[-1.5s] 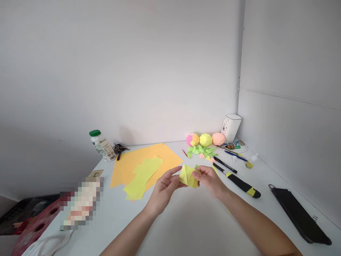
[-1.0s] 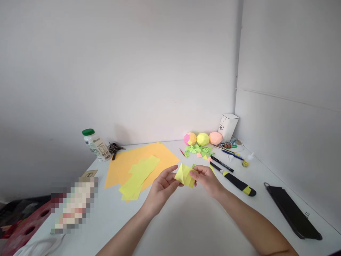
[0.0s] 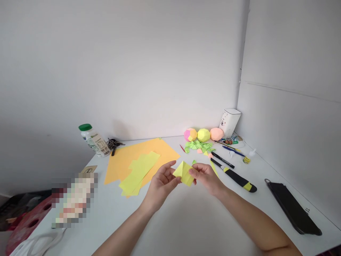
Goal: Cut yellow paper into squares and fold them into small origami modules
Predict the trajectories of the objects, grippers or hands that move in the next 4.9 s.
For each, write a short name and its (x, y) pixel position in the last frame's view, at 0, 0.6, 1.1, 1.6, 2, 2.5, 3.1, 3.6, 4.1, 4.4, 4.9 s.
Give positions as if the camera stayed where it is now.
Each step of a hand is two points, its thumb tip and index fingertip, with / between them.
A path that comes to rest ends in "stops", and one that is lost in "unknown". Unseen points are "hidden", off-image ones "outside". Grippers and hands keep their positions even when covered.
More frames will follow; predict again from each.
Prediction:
left hand: (181, 176)/(177, 163) (179, 174)/(175, 162) (178, 174)/(175, 162) (184, 176)/(189, 177) (179, 174)/(176, 185) (179, 175)/(176, 186) (180, 175)/(175, 187) (178, 175)/(174, 186) (183, 178)/(180, 188) (179, 175)/(175, 187) (184, 176)/(181, 187)
right hand: (190, 170)/(190, 177) (189, 172)/(188, 178) (189, 172)/(189, 178) (188, 172)/(188, 180) (187, 184)/(180, 171) (185, 185)/(181, 170) (184, 186)/(180, 172) (188, 181)/(184, 167) (185, 189)/(179, 175) (188, 182)/(183, 169) (188, 187)/(181, 174)

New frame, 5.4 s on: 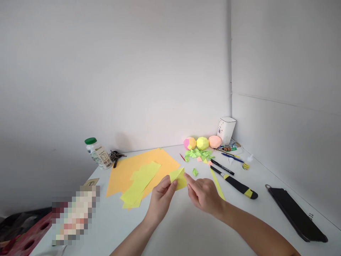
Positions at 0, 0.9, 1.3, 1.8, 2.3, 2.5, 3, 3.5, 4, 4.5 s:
folded yellow paper square: (178, 178) (181, 180) (182, 180) (180, 181) (180, 183) (182, 185) (179, 180) stops
left hand: (177, 181)/(175, 193) (179, 184)/(178, 194) (181, 184)/(181, 191) (182, 183)/(180, 186) (178, 182)/(177, 177) (181, 186)/(178, 175) (179, 183)/(174, 174) (181, 185)/(175, 174) (182, 186)/(178, 177) (177, 181)/(171, 171)
right hand: (191, 186)/(184, 174) (192, 184)/(187, 171) (184, 201)/(177, 185) (185, 183)/(187, 186) (186, 182)/(189, 188) (187, 180)/(188, 185) (186, 182)/(189, 188) (187, 182)/(188, 187) (188, 180)/(188, 185) (182, 193)/(183, 196)

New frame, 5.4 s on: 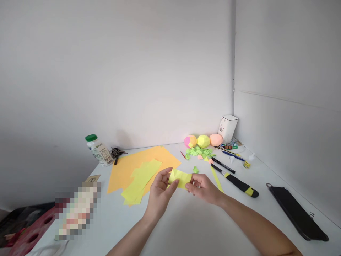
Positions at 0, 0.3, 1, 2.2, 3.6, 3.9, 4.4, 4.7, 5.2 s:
folded yellow paper square: (180, 178) (180, 179) (182, 175) (185, 176) (185, 176) (183, 178) (183, 182) (183, 183) (185, 185)
left hand: (177, 179)/(171, 170) (181, 182)/(175, 172) (181, 181)/(181, 186) (184, 184)/(183, 193) (183, 183)/(183, 190) (180, 185)/(174, 180) (182, 190)/(182, 174) (182, 189)/(182, 175) (184, 190)/(187, 178)
right hand: (185, 185)/(185, 188) (188, 179)/(190, 183) (190, 177)/(190, 182) (194, 172)/(195, 176) (192, 176)/(191, 179) (191, 179)/(190, 181) (191, 183)/(190, 183) (191, 184)/(193, 185) (191, 185)/(191, 182)

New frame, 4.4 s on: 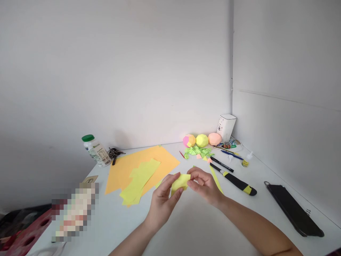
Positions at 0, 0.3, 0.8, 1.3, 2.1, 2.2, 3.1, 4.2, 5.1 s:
folded yellow paper square: (181, 182) (182, 183) (183, 184) (184, 187) (181, 186) (182, 186) (183, 188) stops
left hand: (181, 189)/(181, 174) (180, 189)/(181, 175) (182, 190)/(186, 178) (183, 191)/(191, 184) (183, 190)/(184, 179) (183, 190)/(186, 179) (185, 192)/(189, 182) (185, 191)/(191, 192) (186, 192)/(190, 196)

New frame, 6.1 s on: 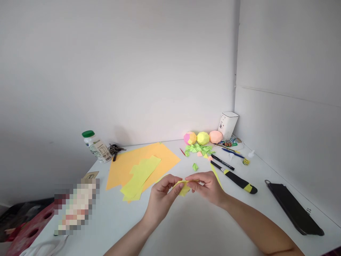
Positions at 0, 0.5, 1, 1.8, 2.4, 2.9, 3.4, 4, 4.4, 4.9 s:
left hand: (182, 183)/(182, 185) (182, 184)/(182, 188) (180, 185)/(183, 189) (182, 188)/(184, 191) (181, 189)/(184, 192) (176, 181)/(176, 188) (175, 180)/(175, 186) (183, 182)/(185, 177) (178, 178)/(177, 170) (181, 186)/(188, 178)
right hand: (188, 185)/(184, 182) (188, 186)/(185, 183) (188, 186)/(185, 185) (187, 186)/(187, 190) (189, 187)/(188, 191) (190, 178)/(189, 178) (191, 176)/(190, 183) (187, 180)/(182, 176) (186, 182)/(184, 181) (187, 181)/(192, 186)

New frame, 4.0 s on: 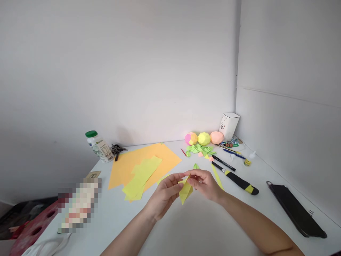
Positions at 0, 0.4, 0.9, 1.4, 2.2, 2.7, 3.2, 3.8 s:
folded yellow paper square: (185, 189) (182, 182) (184, 184) (183, 182) (183, 185) (184, 185) stops
left hand: (184, 182)/(186, 177) (180, 178)/(178, 170) (182, 186)/(189, 178) (184, 185)/(187, 178) (185, 186)/(189, 186) (186, 186)/(190, 187) (186, 187)/(192, 189) (186, 185)/(187, 192)
right hand: (188, 180)/(183, 176) (187, 182)/(186, 181) (188, 181)/(193, 186) (189, 182)/(190, 185) (190, 181)/(191, 181) (190, 182)/(191, 183) stops

